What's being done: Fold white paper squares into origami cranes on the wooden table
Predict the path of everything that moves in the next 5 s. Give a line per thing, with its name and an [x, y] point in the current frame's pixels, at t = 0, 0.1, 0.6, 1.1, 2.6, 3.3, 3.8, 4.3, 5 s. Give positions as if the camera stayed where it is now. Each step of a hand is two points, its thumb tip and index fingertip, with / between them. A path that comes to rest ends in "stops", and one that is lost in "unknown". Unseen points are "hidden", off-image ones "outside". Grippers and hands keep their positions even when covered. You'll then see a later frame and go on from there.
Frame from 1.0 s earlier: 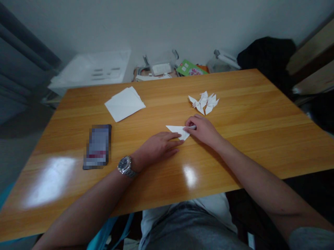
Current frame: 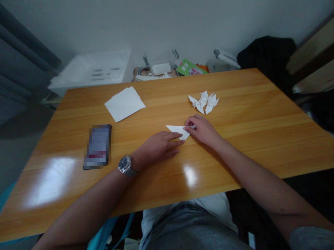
partly folded white paper: [181, 131] [181, 131] [180, 131] [179, 130] [175, 126] stops
left hand: [178, 151]/[184, 143] [178, 152]/[184, 145] [179, 151]/[184, 144] [180, 150]/[185, 140] [178, 146]/[180, 133] [177, 147]/[181, 133] stops
right hand: [185, 128]/[187, 128] [185, 128]/[186, 127] [185, 127]/[186, 128] [185, 126]/[185, 125] [185, 136]/[178, 124] [189, 137]/[181, 125] [189, 141]/[180, 130] [189, 140]/[180, 131] [188, 137]/[180, 128]

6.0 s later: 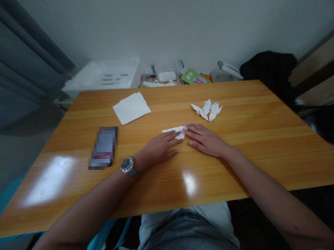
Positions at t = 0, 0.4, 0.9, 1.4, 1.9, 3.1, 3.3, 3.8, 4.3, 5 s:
left hand: [178, 152]/[183, 141] [178, 152]/[183, 141] [178, 152]/[183, 140] [178, 152]/[183, 140] [178, 152]/[183, 141] [169, 138]/[166, 127] [169, 138]/[169, 128] [173, 141]/[172, 131] [169, 138]/[171, 132] [170, 138]/[172, 131]
right hand: [190, 143]/[182, 130] [189, 147]/[180, 134] [193, 136]/[188, 124] [192, 143]/[184, 135] [193, 133]/[190, 123] [187, 150]/[180, 139] [186, 151]/[179, 138] [184, 150]/[178, 133] [184, 150]/[179, 133] [184, 153]/[178, 137]

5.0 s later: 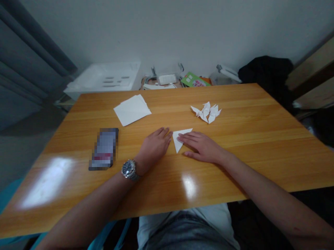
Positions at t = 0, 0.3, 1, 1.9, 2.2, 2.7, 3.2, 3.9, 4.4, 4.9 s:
left hand: [170, 140]/[172, 133] [173, 139]/[173, 132] [174, 145]/[176, 135] [174, 146]/[177, 140] [176, 147]/[178, 138] [177, 143]/[176, 140] [173, 138]/[171, 138] [172, 137]/[173, 136] [175, 138]/[173, 137] [170, 134]/[168, 137]
right hand: [184, 155]/[178, 139] [184, 151]/[178, 141] [184, 141]/[178, 138] [184, 144]/[179, 141] [184, 142]/[181, 143] [183, 140]/[181, 140] [184, 140]/[180, 132] [182, 142]/[179, 139] [182, 141]/[178, 139] [183, 140]/[182, 141]

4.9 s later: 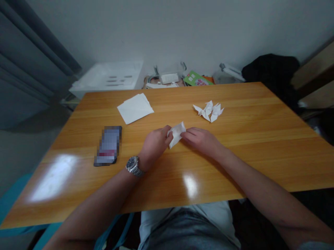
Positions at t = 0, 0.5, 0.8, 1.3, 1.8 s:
left hand: [172, 133]/[170, 135] [174, 135]/[171, 138] [175, 137]/[174, 137] [173, 136]/[175, 135] [177, 136]/[178, 129]

